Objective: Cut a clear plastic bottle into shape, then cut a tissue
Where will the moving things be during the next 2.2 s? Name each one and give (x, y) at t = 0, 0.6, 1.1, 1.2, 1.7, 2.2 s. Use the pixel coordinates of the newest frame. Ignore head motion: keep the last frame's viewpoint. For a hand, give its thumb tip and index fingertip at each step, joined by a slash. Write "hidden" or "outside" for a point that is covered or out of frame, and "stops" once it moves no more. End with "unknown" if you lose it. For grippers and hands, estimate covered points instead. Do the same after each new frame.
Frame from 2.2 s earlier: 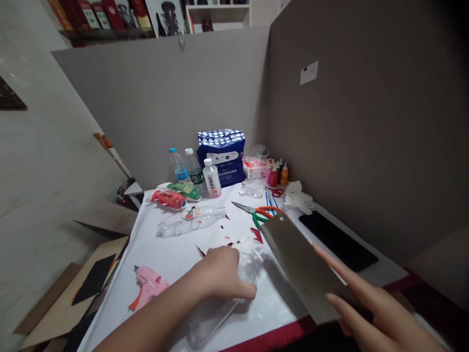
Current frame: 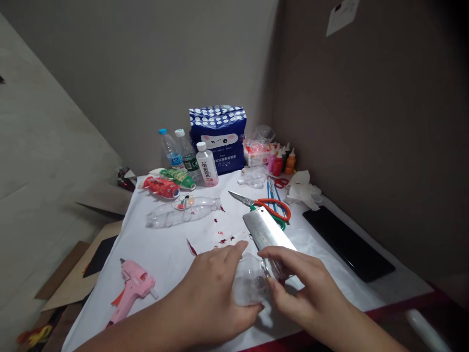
clear uncapped plastic bottle: (244, 280) (223, 280) (218, 286) (217, 288) (214, 291) (214, 294)
steel cleaver: (267, 235) (272, 245) (290, 239) (280, 249) (264, 248) (260, 252)
left hand: (255, 297)/(251, 247) (243, 280)/(226, 261) (243, 276)/(223, 265) (245, 278)/(226, 266) (245, 272)/(225, 263) (248, 275)/(226, 263)
right hand: (271, 278)/(258, 257) (301, 272)/(287, 247) (308, 264)/(300, 238) (304, 267)/(295, 246) (300, 277)/(284, 239) (298, 280)/(272, 242)

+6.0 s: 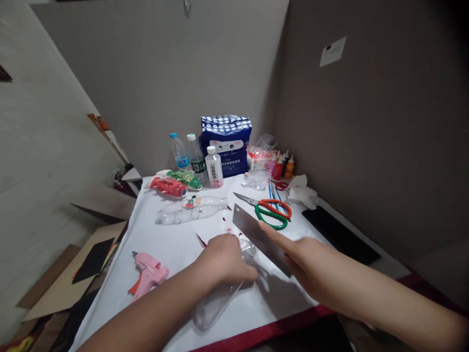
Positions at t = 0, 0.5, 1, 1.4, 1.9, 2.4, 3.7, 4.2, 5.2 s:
steel cleaver: (262, 241) (280, 258) (261, 240) (244, 224) (270, 243) (277, 255) (265, 222) (262, 235) (252, 225)
right hand: (294, 264)/(262, 224) (315, 288)/(281, 239) (298, 272)/(262, 227) (278, 251)/(247, 213) (300, 266)/(269, 225) (303, 276)/(274, 231) (288, 239)/(269, 206) (290, 256)/(263, 219) (272, 236)/(248, 206)

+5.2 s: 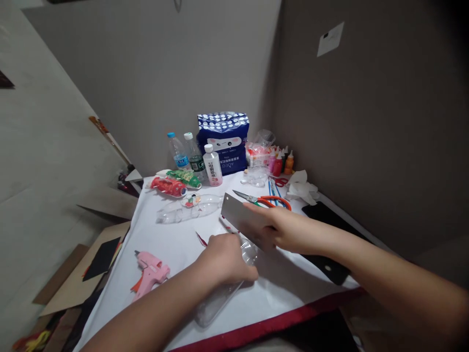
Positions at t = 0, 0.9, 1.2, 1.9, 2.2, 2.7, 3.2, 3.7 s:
steel cleaver: (248, 223) (251, 223) (260, 238) (267, 247) (270, 252) (244, 223) (232, 214) (246, 227)
right hand: (268, 233)/(244, 204) (278, 249)/(254, 209) (293, 266)/(259, 221) unknown

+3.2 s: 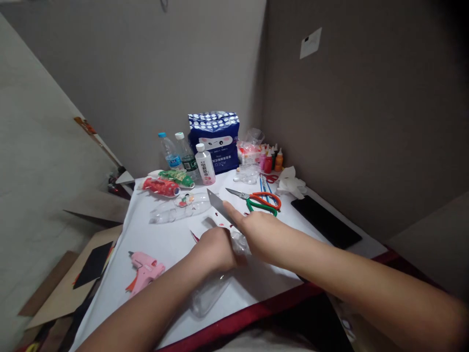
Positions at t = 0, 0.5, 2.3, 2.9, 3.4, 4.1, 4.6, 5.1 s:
steel cleaver: (224, 210) (237, 222) (237, 224) (239, 225) (257, 243) (252, 237) (263, 245) (248, 227)
right hand: (258, 241)/(225, 203) (273, 246)/(238, 210) (287, 271)/(243, 220) (292, 270)/(245, 220) (313, 289)/(257, 229) (305, 279)/(253, 225) (298, 271)/(258, 223) (276, 250)/(248, 212)

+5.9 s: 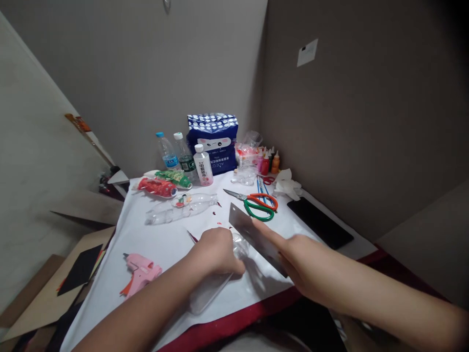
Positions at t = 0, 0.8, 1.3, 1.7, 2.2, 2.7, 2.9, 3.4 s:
steel cleaver: (257, 240) (230, 215) (237, 222) (242, 227) (223, 214) (226, 219) (222, 212) (229, 219)
left hand: (241, 270)/(230, 252) (240, 268)/(228, 251) (241, 270)/(229, 251) (241, 270)/(228, 251) (241, 257)/(234, 241) (242, 266)/(234, 245) stops
right hand: (292, 265)/(255, 221) (260, 238)/(231, 203) unknown

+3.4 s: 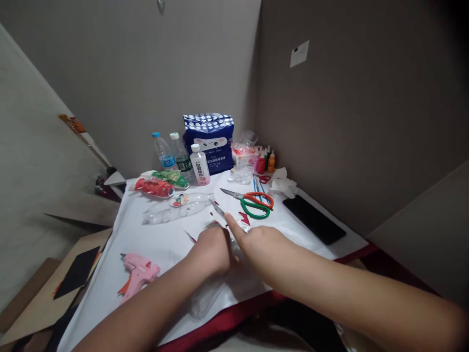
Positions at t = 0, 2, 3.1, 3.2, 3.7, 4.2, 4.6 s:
clear uncapped plastic bottle: (213, 277) (214, 273) (207, 210) (207, 209) (211, 216) (218, 232) (216, 234)
steel cleaver: (224, 216) (224, 212) (243, 189) (244, 187) (243, 183) stops
left hand: (239, 262)/(230, 242) (240, 260)/(230, 244) (211, 217)/(208, 187) (210, 216)/(208, 188) (218, 219)/(211, 191) (232, 244)/(232, 212) (229, 248)/(231, 231)
right hand: (264, 261)/(228, 213) (255, 247)/(228, 209) (264, 196)/(250, 191) (263, 190)/(251, 187) (231, 208)/(226, 187) (228, 210)/(233, 213) (229, 212)/(233, 214)

